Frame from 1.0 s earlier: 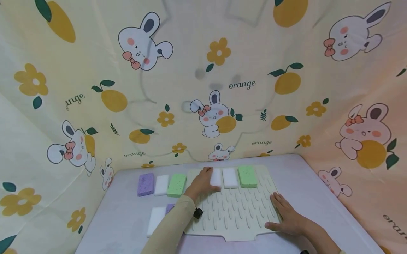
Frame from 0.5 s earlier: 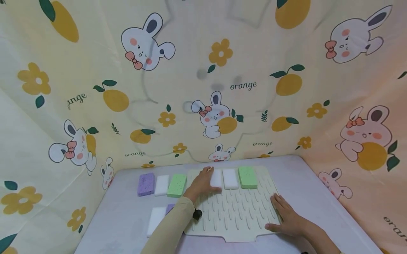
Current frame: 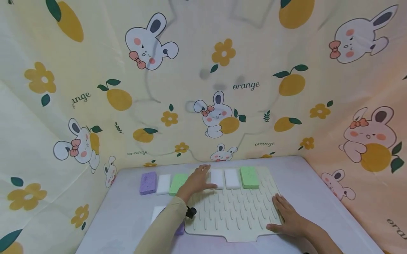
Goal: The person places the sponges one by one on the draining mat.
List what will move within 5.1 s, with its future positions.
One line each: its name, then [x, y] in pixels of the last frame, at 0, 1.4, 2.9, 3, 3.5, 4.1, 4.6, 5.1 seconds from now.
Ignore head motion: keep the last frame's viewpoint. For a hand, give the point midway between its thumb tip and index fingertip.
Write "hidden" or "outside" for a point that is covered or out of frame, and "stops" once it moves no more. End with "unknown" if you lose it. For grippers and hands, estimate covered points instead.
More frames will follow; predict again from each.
purple sponge: [148, 183] [148, 183] [148, 181] [148, 181] [148, 181] [148, 181] [146, 174] [154, 169]
left hand: [217, 176] [163, 176] [152, 182] [151, 182] [152, 183] [151, 181] [150, 174] [157, 170]

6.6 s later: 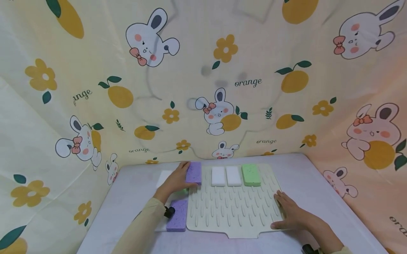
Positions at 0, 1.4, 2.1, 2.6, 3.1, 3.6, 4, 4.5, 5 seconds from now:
purple sponge: [194, 172] [201, 174] stops
left hand: [198, 173] [205, 174] [205, 176] [203, 175] [192, 180] [179, 192] [170, 204] [161, 216] [162, 217]

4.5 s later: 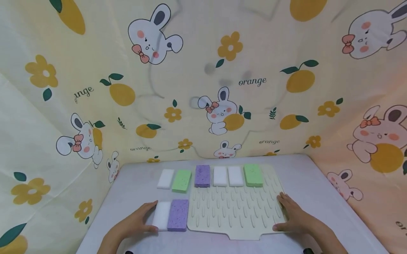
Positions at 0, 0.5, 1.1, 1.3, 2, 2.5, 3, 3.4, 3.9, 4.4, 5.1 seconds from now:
white sponge: [161, 215] [161, 215] [162, 216] [162, 216] [160, 214] [161, 202] [177, 194] [196, 193] [216, 194] [234, 196] [256, 202]
left hand: [162, 216] [163, 217] [164, 217] [164, 217] [161, 214] [161, 203] [178, 195] [196, 193] [216, 193] [235, 196] [256, 201]

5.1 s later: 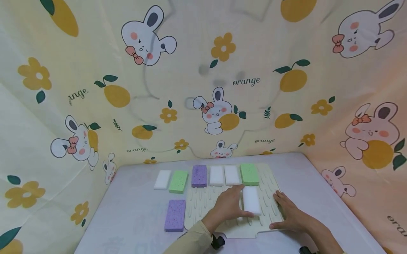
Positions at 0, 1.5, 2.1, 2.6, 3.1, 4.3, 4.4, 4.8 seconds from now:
left hand: [252, 200] [258, 202] [239, 200] [213, 197] [195, 201] [177, 214] stops

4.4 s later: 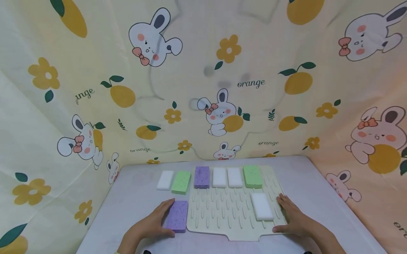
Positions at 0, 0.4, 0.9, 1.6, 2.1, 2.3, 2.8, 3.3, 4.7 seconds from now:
purple sponge: [178, 216] [177, 216] [176, 214] [184, 210] [198, 208] [202, 208] [219, 204] [231, 205] [242, 206]
left hand: [179, 216] [179, 215] [177, 213] [186, 209] [199, 206] [204, 206] [220, 202] [232, 202] [243, 205]

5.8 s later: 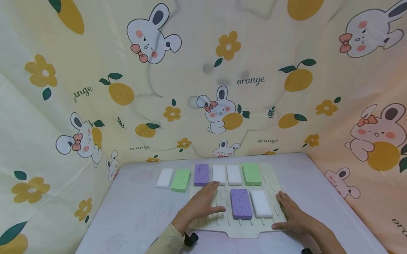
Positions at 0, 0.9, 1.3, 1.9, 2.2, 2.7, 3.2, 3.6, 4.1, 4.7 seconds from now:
left hand: [226, 195] [198, 185] [186, 181] [174, 177] [171, 179] [167, 178] stops

